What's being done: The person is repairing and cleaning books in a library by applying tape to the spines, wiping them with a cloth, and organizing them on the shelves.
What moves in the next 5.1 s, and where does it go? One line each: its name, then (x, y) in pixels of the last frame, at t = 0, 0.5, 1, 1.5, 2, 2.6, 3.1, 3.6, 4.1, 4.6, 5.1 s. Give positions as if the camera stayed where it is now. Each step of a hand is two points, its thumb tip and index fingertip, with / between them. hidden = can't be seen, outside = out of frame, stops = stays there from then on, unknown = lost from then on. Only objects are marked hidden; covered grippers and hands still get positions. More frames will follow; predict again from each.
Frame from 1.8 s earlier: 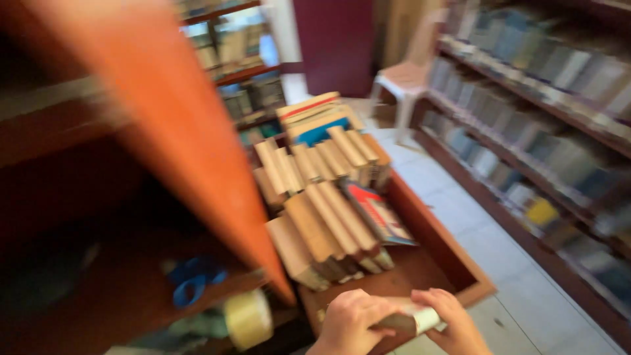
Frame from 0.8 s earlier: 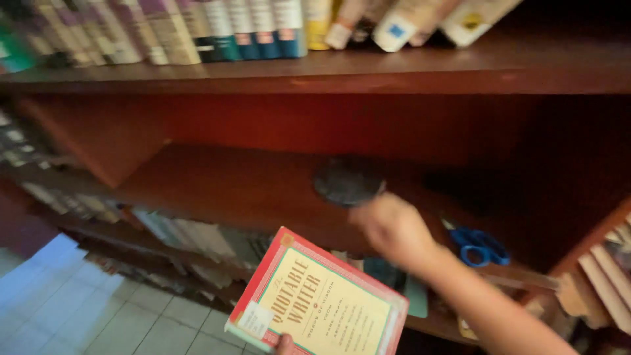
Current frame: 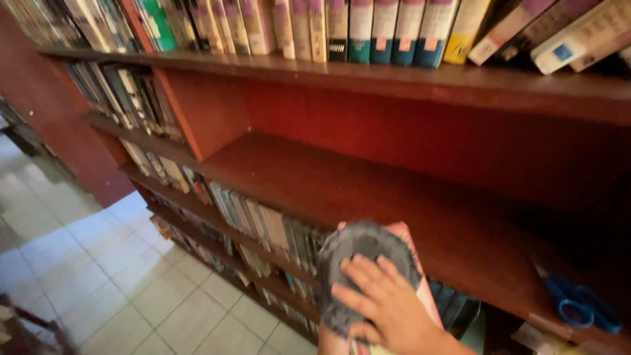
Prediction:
red and cream hardcover book: (399, 286) (374, 295) (404, 284) (353, 249) (367, 250) (395, 268) (410, 256) (425, 263) (414, 265) (413, 253) (402, 283)
round grey cloth: (365, 276) (434, 191) (392, 242) (408, 264) (431, 275) (414, 214) (427, 292) (405, 224) (411, 246) (417, 266) (419, 235)
left hand: (332, 334)/(340, 322) (329, 295)/(334, 277) (346, 282)/(347, 261) (320, 263)/(325, 250) (330, 260)/(335, 244) (381, 258)/(370, 244) (372, 256)/(381, 245) (380, 272)/(377, 231) (389, 260)/(377, 242) (371, 272)/(371, 240) (373, 273)/(359, 251)
right hand: (349, 332)/(334, 284) (455, 203)/(449, 185) (367, 275)/(358, 234) (394, 307)/(380, 245) (410, 300)/(392, 265) (393, 205)/(385, 178) (423, 329)/(394, 316) (393, 246)/(374, 213) unknown

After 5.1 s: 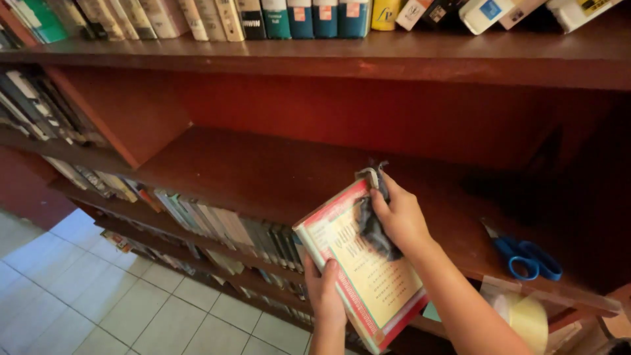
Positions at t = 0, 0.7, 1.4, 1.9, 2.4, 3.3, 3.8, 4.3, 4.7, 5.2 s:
red and cream hardcover book: (365, 266) (309, 250) (314, 234) (353, 258) (377, 270) (357, 241) (389, 299) (319, 259) (353, 270) (320, 263)
round grey cloth: (375, 217) (429, 290) (384, 290) (448, 302) (444, 275) (353, 287) (379, 266) (414, 317) (416, 263) (446, 321)
left hand: (334, 263)/(319, 241) (277, 267)/(255, 245) (358, 283)/(303, 262) (328, 273)/(332, 233) (352, 315)/(353, 265) (332, 301)/(320, 266) (335, 322)/(329, 264) (277, 294)/(293, 261) (311, 293)/(313, 264) (266, 282)/(284, 257)
right hand: (374, 191)/(371, 173) (427, 282)/(409, 254) (377, 303)/(379, 266) (426, 308)/(434, 262) (385, 318)/(390, 258) (344, 324)/(316, 285) (347, 309)/(323, 242) (385, 339)/(350, 328) (387, 226)/(388, 225) (449, 328)/(451, 310)

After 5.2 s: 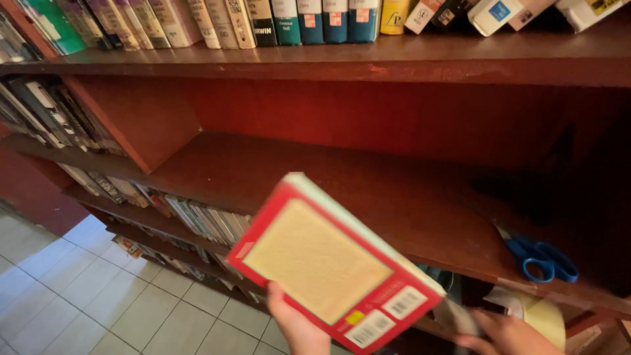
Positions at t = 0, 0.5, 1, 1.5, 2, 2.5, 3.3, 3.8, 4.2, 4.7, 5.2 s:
red and cream hardcover book: (330, 264) (337, 274) (295, 283) (295, 287) (309, 310) (372, 318) (337, 307) (379, 325) outside outside outside
round grey cloth: (458, 323) (375, 269) (436, 330) (455, 342) (459, 323) (428, 301) (440, 349) (525, 292) outside outside outside
left hand: (276, 284)/(293, 258) (315, 281)/(331, 258) (255, 292)/(268, 262) (251, 291)/(266, 261) (268, 295)/(281, 274) (351, 319)/(353, 293) (300, 319)/(298, 281) (347, 323)/(346, 290) outside/(480, 322) outside/(568, 321) outside/(557, 335)
right hand: (462, 330)/(463, 312) (411, 313)/(361, 264) (453, 350)/(427, 308) (479, 353)/(460, 311) (490, 344)/(478, 299) (412, 296)/(426, 281) outside/(414, 340) (572, 297)/(550, 273) unknown

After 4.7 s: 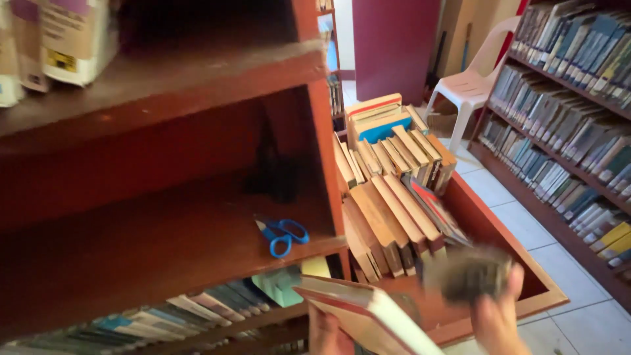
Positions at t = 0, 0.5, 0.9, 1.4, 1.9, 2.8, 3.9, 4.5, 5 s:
red and cream hardcover book: (365, 320) (375, 329) (369, 329) (240, 306) (162, 303) (167, 294) stops
round grey cloth: (465, 274) (386, 211) stops
blue-handled scissors: (280, 235) (280, 235) (280, 235) (280, 235) (280, 235) (314, 244) (355, 279) (357, 279) (370, 291)
small piece of clear tape: hidden hidden hidden hidden hidden (273, 288) (277, 302) (277, 303) (276, 341)
left hand: (328, 318)/(318, 276) (320, 325)/(311, 294) (317, 329)/(308, 299) outside outside/(120, 341) (271, 292)/(275, 283) (272, 303)/(273, 304) (269, 304)/(273, 310) (262, 340)/(267, 343)
right hand: (479, 292)/(496, 256) (399, 260)/(378, 252) outside/(389, 314) (276, 331)/(266, 303) (234, 329)/(227, 323) (332, 254)/(325, 255) (374, 286)/(365, 293) (374, 291)/(370, 291) (386, 288)/(387, 299)

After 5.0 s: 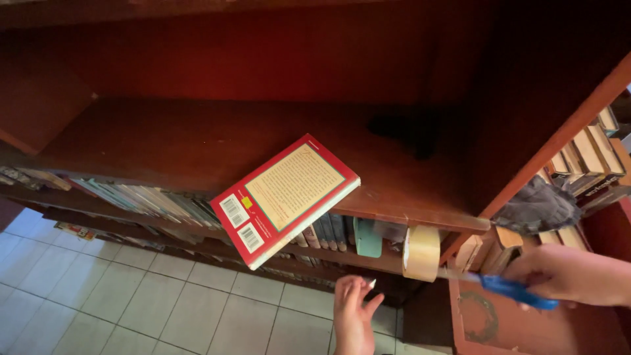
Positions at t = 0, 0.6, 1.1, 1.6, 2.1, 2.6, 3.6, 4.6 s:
blue-handled scissors: (498, 286) (434, 206) stops
small piece of clear tape: (369, 284) (368, 291) (364, 282) (370, 232) (334, 244) (325, 235) (337, 228) (339, 225)
left hand: (356, 277)/(359, 282) (355, 298)/(366, 291) (343, 290)/(357, 278) (312, 234)/(323, 209) (262, 241)/(291, 218) (294, 237)/(307, 209) (342, 220)/(329, 222) (341, 218)/(331, 219)
right hand: (521, 291)/(518, 304) (445, 220)/(457, 215) (372, 281)/(370, 275) (384, 238)/(384, 237) (342, 246)/(342, 243) (334, 239)/(334, 241) (337, 233)/(347, 222) (334, 226)/(344, 212)

